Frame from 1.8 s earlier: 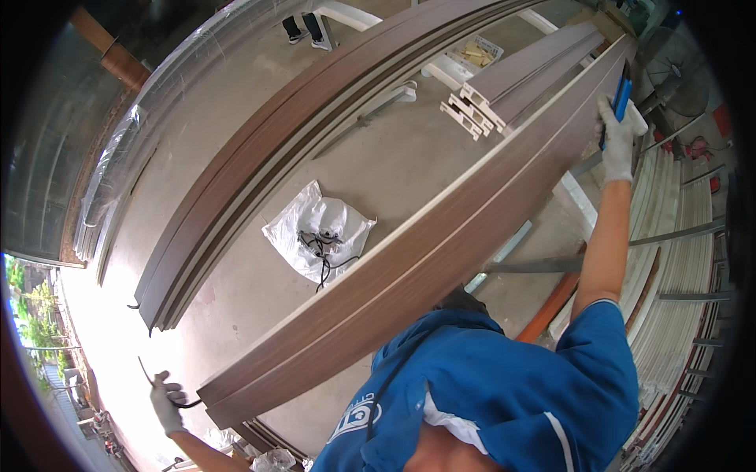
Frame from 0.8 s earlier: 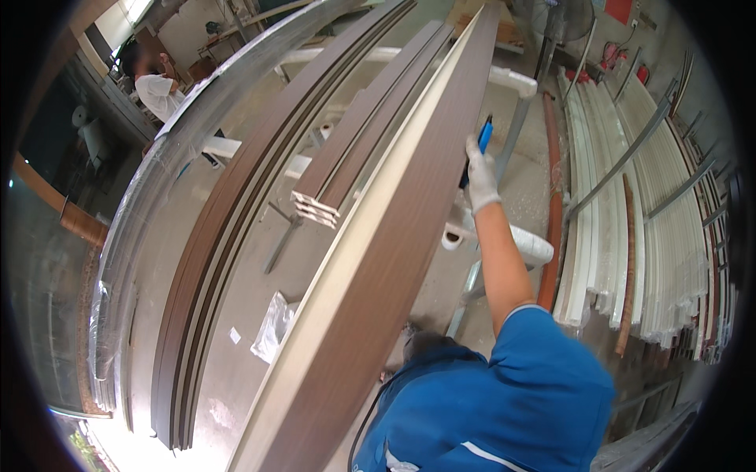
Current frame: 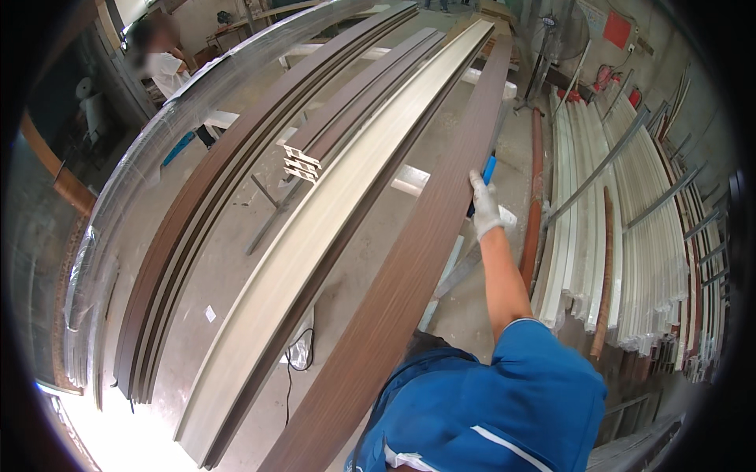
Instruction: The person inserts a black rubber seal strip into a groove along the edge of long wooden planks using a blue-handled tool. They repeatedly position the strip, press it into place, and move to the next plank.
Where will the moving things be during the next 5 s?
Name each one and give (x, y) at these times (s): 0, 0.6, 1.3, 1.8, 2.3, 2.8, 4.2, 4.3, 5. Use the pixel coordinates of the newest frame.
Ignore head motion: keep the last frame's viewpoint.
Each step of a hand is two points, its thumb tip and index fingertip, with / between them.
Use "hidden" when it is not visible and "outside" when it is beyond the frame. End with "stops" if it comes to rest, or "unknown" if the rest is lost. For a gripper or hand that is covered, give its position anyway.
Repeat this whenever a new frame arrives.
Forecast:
blue utility knife: (488, 172) (489, 165) (557, 199) (598, 226) (570, 126) (564, 83) (550, 22) (550, 22) (519, 16)
black rubber seal strip: (288, 383) (293, 357) (475, 180) (399, 174) (454, 68) (496, 38) (522, 44) (521, 44) (509, 31)
long brown grooved plank: (408, 271) (494, 65) stops
left hand: (255, 411)/(259, 410) outside (452, 79)/(452, 96) (456, 89)/(443, 99) (464, 72)/(455, 79) (501, 42)/(496, 40) (540, 29)/(538, 27) (541, 28)/(539, 26) (511, 28)/(509, 27)
right hand: (471, 165)/(467, 169) (489, 167)/(484, 165) (556, 202)/(548, 190) (598, 224)/(602, 218) (574, 124)/(568, 122) (563, 84)/(560, 84) (542, 23)/(543, 23) (541, 23)/(542, 23) (513, 17)/(514, 19)

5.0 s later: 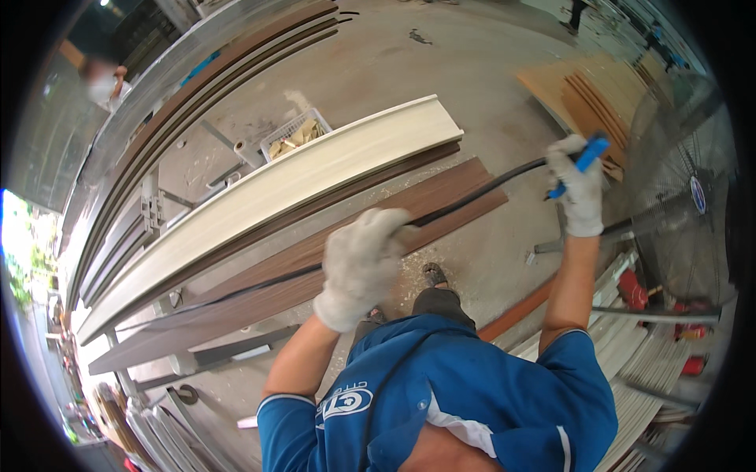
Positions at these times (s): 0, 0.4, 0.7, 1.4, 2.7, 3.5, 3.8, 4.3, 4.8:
blue utility knife: (585, 160) (547, 135) (512, 149) (506, 163) (500, 124) (481, 162) (475, 169) (392, 214) (360, 229)
black rubber seal strip: (295, 274) (344, 230) (339, 223) (365, 214) (292, 247) (378, 227) (367, 229) (333, 249) (308, 259)
left hand: (404, 232)/(406, 219) (431, 195)/(426, 187) (417, 201)/(416, 188) (478, 240)/(454, 186) (458, 206)/(439, 191) (287, 283)/(279, 275) (279, 270)/(273, 272) stops
right hand: (551, 152)/(556, 157) (522, 149)/(521, 144) (501, 166)/(498, 160) (499, 185)/(493, 171) (500, 132)/(494, 122) (486, 169)/(475, 154) (480, 175)/(473, 167) (405, 214)/(396, 207) (368, 235)/(361, 227)

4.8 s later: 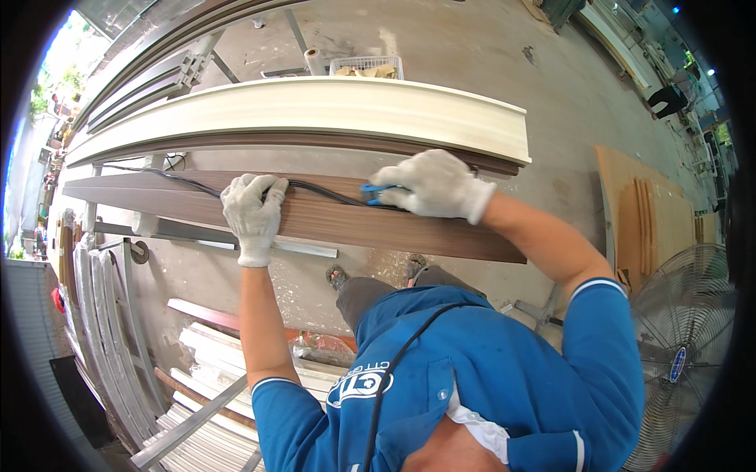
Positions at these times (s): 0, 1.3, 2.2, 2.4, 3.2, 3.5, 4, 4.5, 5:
blue utility knife: (380, 190) (199, 178) (190, 176) (196, 175) (131, 177) (174, 179) (129, 177) stops
black rubber seal strip: (313, 189) (179, 185) (163, 185) (144, 183) (125, 182) (134, 186) (123, 182) (100, 182) (106, 185)
left hand: (284, 181)/(278, 182) (159, 181)/(156, 181) (151, 188)/(152, 185) (118, 181)/(119, 180) (119, 178)/(119, 178) (120, 178)/(120, 180) (120, 179)/(118, 178) (82, 181)/(82, 177) (91, 183)/(92, 181)
right hand: (385, 200)/(381, 188) (206, 181)/(211, 177) (188, 181)/(192, 172) (193, 184)/(199, 171) (131, 180)/(136, 176) (172, 185)/(174, 174) (128, 181)/(132, 175) (133, 182)/(138, 172) (127, 184)/(132, 173)

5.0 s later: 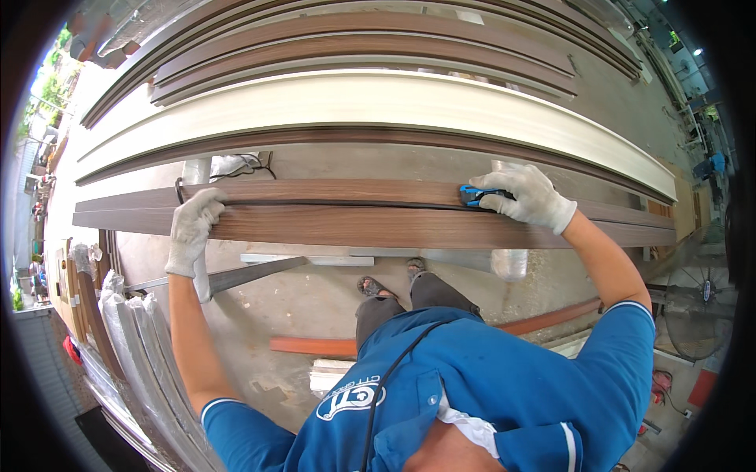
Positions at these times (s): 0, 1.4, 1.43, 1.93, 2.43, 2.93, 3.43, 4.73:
blue utility knife: (480, 194) (342, 191) (341, 189) (350, 178) (348, 179) (330, 191) (179, 193) (221, 181)
black rubber seal strip: (337, 203) (239, 199) (234, 197) (231, 260) (216, 203) (220, 198) (170, 197) (142, 201)
left hand: (216, 200)/(215, 197) (200, 197)/(189, 190) (191, 192)/(182, 184) (106, 234)/(111, 232) (150, 204)/(146, 200) (160, 188)/(157, 195) (161, 186)/(159, 189) (105, 208)/(105, 201)
right hand: (482, 206)/(474, 186) (344, 200)/(344, 184) (342, 199)/(342, 183) (344, 189)/(351, 167) (344, 190)/(352, 168) (327, 201)/(329, 181) (189, 199)/(193, 189) (215, 189)/(225, 173)

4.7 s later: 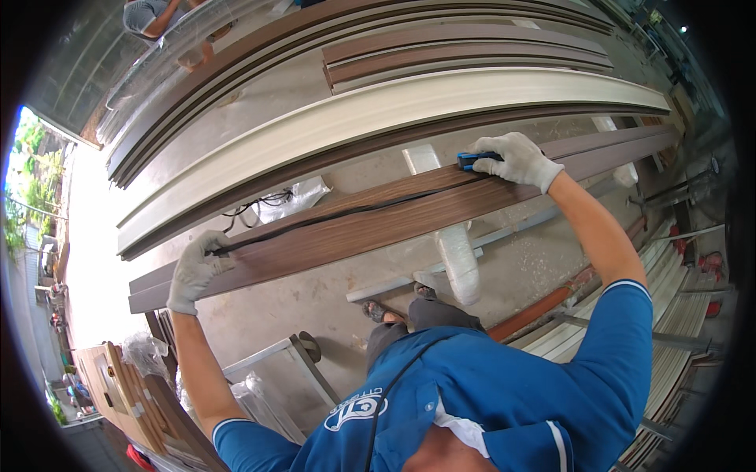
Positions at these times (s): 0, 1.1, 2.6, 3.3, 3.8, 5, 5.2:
blue utility knife: (476, 158) (390, 193) (385, 180) (408, 174) (377, 167) (340, 212) (306, 223)
black rubber seal strip: (343, 212) (313, 229) (213, 229) (192, 274) (205, 267) (267, 274) (245, 274)
left hand: (231, 256)/(227, 245) (241, 239)/(239, 241) (139, 244)/(131, 242) (123, 297)/(121, 293) (135, 291)/(138, 289) (128, 296)/(133, 298) (130, 294)/(134, 295)
right hand: (475, 166)/(473, 152) (396, 200)/(387, 189) (373, 193)/(384, 167) (394, 185)/(408, 157) (372, 177)/(381, 159) (340, 224)/(347, 210) (307, 235)/(314, 220)

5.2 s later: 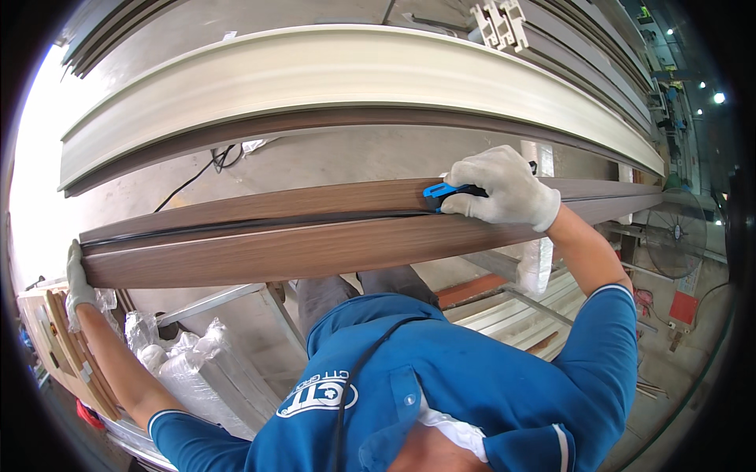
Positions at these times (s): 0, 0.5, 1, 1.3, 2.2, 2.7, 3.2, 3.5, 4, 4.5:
blue utility knife: (445, 191) (319, 197) (352, 179) (446, 190) (397, 167) (401, 191) (280, 203) (217, 209) (328, 209) (326, 216)
black rubber seal strip: (272, 222) (203, 223) (236, 209) (237, 213) (250, 223) (229, 229) (188, 233) (157, 237) (183, 221) (259, 197)
left hand: (74, 239)/(77, 237) (82, 233)/(85, 231) (65, 235)/(71, 230) (40, 229)/(50, 240) (74, 245)/(84, 240) (74, 244)/(84, 240) (78, 242)/(85, 239) (74, 239)/(82, 238) (71, 218)/(72, 213) (217, 202)/(225, 172)
right hand: (447, 209)/(460, 192) (319, 222)/(340, 191) (347, 206)/(364, 179) (442, 210)/(457, 190) (387, 197)/(407, 174) (399, 214)/(421, 191) (278, 226)/(295, 197) (221, 228)/(232, 197) (323, 232)/(321, 202) (330, 230)/(320, 206)

